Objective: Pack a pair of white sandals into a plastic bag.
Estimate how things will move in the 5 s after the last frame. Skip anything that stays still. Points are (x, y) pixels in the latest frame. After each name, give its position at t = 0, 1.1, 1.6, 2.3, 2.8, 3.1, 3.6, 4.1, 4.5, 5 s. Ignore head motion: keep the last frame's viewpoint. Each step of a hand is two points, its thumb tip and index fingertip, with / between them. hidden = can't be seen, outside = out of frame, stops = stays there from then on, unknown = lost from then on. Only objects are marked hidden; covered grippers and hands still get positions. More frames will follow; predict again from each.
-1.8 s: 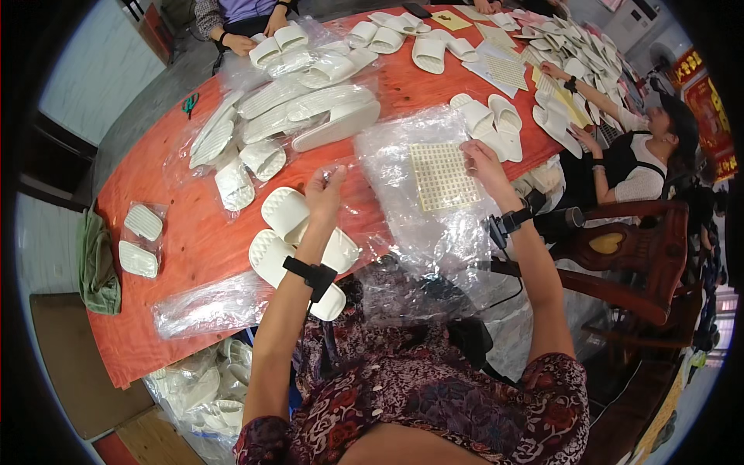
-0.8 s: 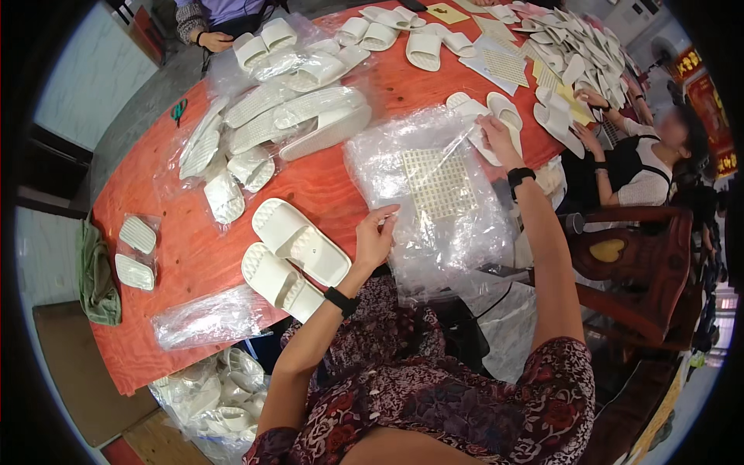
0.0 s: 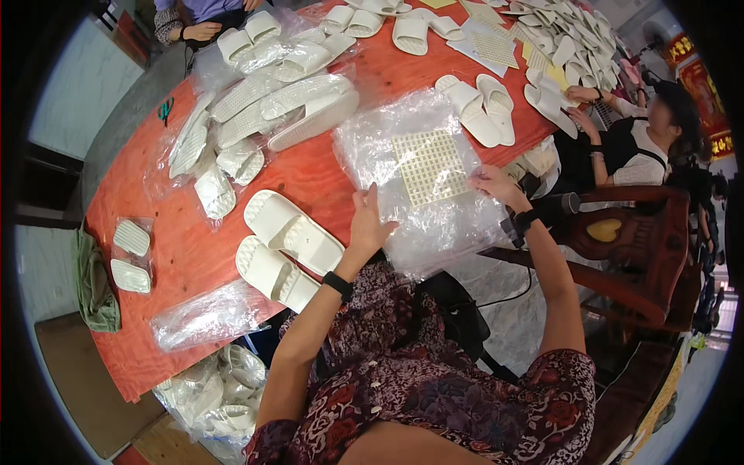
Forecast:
yellow sticker sheet: (431, 167) (489, 133) (315, 244) (443, 158) (431, 167) stops
white slide sandal: (293, 232) (293, 232) (293, 232) (293, 232) (293, 232) (287, 233) (287, 234) (314, 239) (320, 244) (317, 246)
left hand: (395, 223)/(372, 184) (410, 246)/(409, 202) (427, 227)/(420, 185) (420, 242)/(417, 198) (357, 267)/(347, 234) (283, 290)/(260, 264) (275, 292)/(260, 268) (302, 305)/(292, 291) (300, 300)/(293, 284) (317, 289)/(316, 277)
right hand: (470, 179)/(472, 181) (516, 140)/(522, 139) (354, 203)/(342, 198) (476, 169)/(483, 149) (413, 206)/(414, 180) (321, 268)/(304, 242) (329, 272)/(316, 243) (339, 275)/(332, 239) (329, 274)/(317, 264) (325, 281)/(321, 274)

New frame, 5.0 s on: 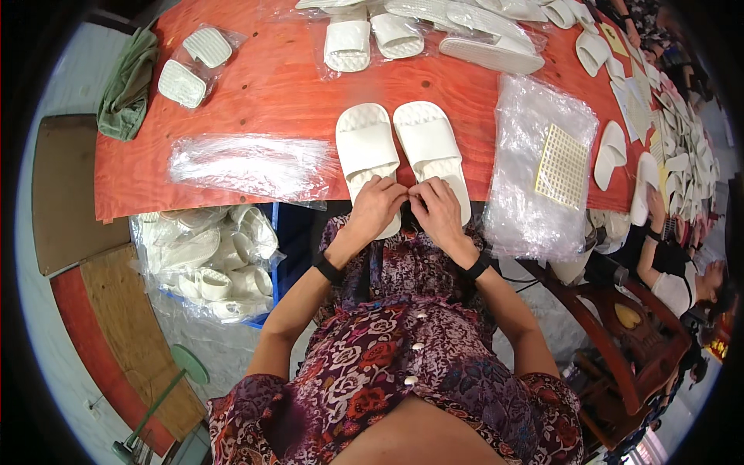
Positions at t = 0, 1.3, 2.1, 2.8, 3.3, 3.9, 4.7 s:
white slide sandal: (370, 167) (371, 169) (371, 169) (371, 169) (370, 172) (390, 173) (400, 157)
white slide sandal: (432, 160) (433, 161) (433, 161) (433, 161) (432, 158) (447, 159) (455, 158)
left hand: (399, 200)/(406, 188) (387, 196)/(385, 196) (385, 198)/(382, 199) (383, 200)/(383, 198) (370, 208)/(370, 188) (340, 183)/(324, 157) (343, 153)/(331, 128)
right hand: (414, 198)/(417, 190) (400, 199)/(405, 197) (399, 202)/(404, 199) (396, 201)/(400, 198) (424, 193)/(425, 176) (416, 159)/(401, 134) (438, 175)/(446, 143)

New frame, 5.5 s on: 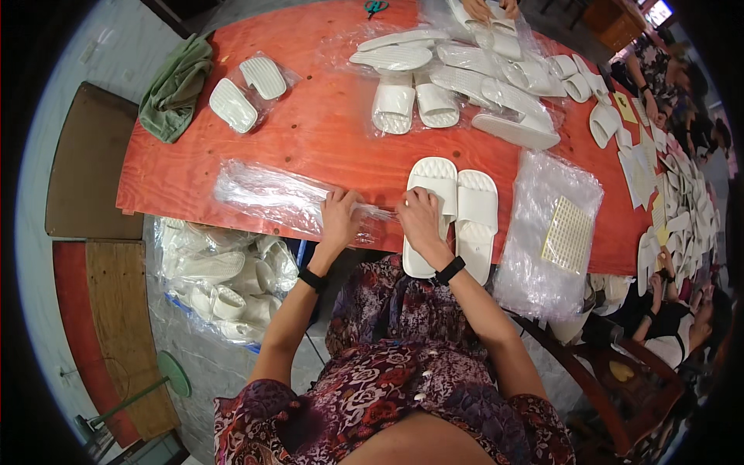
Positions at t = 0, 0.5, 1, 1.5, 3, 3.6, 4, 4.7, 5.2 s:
thin clear plastic tie: (391, 212) (394, 207) (378, 208) (496, 265) (458, 305) (486, 290) (448, 275) (454, 248) (461, 217)
left hand: (356, 210)/(359, 201) (353, 216)/(356, 206) (376, 227)/(377, 206) (369, 223)/(374, 214) (382, 240)/(402, 244) (352, 239)/(359, 232) (444, 276)/(442, 273) (448, 246)/(444, 245) (458, 190)/(457, 185)
right hand: (399, 212)/(399, 203) (409, 211)/(404, 207) (383, 221)/(385, 214) (495, 264)/(496, 266) (459, 311)/(463, 307) (487, 296)/(489, 296) (455, 274)/(458, 270) (464, 247)/(456, 250) (467, 249)/(461, 251)

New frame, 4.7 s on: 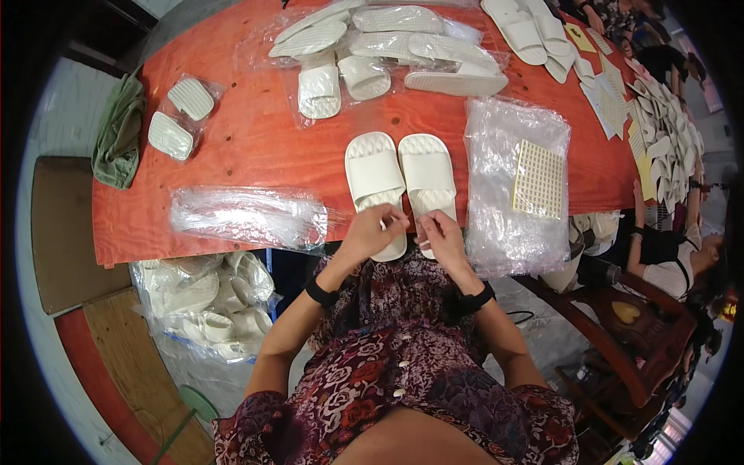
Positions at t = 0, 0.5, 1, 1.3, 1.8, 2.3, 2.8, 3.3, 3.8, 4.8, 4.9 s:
thin clear plastic tie: (413, 222) (416, 186) (413, 175) (420, 169) (423, 164) (429, 161) (423, 159) (416, 162) (391, 168) (384, 156) (384, 154)
left hand: (403, 222)/(401, 221) (405, 159)/(404, 154) (411, 159)/(409, 158) (419, 164)/(412, 164) (421, 163)/(417, 162) (429, 161)/(421, 163) (424, 154)/(418, 155) (404, 155)/(400, 155) (384, 172)/(388, 164) (388, 206)/(392, 208) (386, 205)/(391, 206)
right hand: (423, 218)/(417, 222) (429, 218)/(424, 221) (423, 196)/(416, 195) (420, 198)/(414, 196) (420, 199)/(416, 197) (422, 202)/(417, 196) (422, 202)/(417, 195) (431, 179)/(433, 167) (398, 171)/(397, 167) (390, 155)/(391, 153) (387, 152)/(388, 150)

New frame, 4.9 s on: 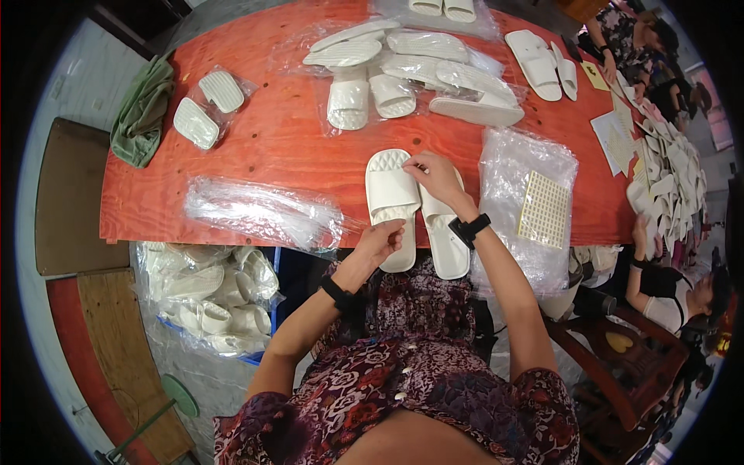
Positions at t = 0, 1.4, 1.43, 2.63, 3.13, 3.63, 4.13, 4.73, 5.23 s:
thin clear plastic tie: (403, 171) (388, 180) (388, 180) (402, 167) (402, 171) stops
left hand: (400, 220)/(403, 222) (395, 202)/(398, 190) (395, 202)/(398, 190) (397, 174)/(395, 172) stops
right hand: (407, 170)/(408, 168) (390, 178)/(390, 177) (390, 178)/(390, 177) (408, 169)/(408, 164) (408, 175)/(411, 172) stops

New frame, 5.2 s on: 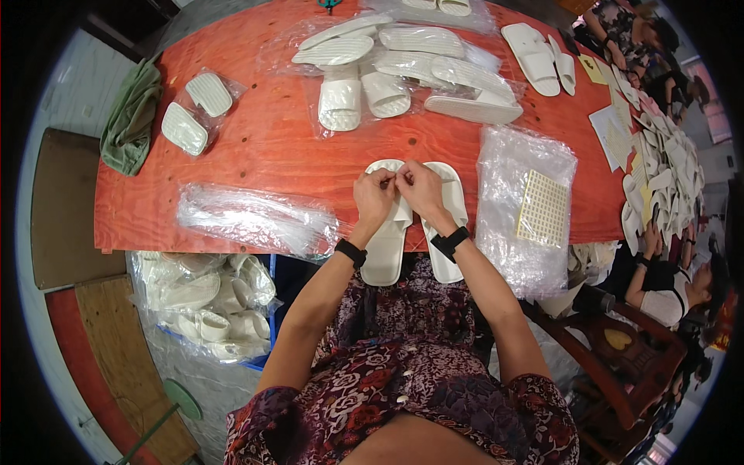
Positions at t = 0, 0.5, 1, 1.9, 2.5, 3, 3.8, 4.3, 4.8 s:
white slide sandal: (386, 222) (386, 221) (383, 221) (578, 214) (583, 195) (582, 203) stops
white slide sandal: (444, 222) (443, 221) (435, 216) (596, 222) (603, 207) stops
bagged pair of white sandals: (363, 98) (363, 98) (363, 98) (363, 98) (363, 98) (363, 98) (357, 113) (381, 170) (441, 188)
clear packet of plastic ties: (257, 219) (257, 219) (257, 219) (257, 219) (260, 216) (262, 208) stops
left hand: (393, 177)/(391, 175) (377, 179)/(370, 166) (364, 205)/(352, 191) (335, 222)/(336, 215) (282, 241)/(273, 228) (320, 227)/(297, 204) (333, 225)/(310, 200) (335, 216)/(315, 193) (341, 209)/(331, 191)
right hand: (399, 177)/(405, 175) (429, 199)/(434, 193) (400, 222)/(412, 216) (600, 214)/(600, 220) (586, 188)/(588, 182) (390, 204)/(392, 177) (381, 163)/(382, 141) (445, 141)/(434, 137) (517, 120)/(518, 124)

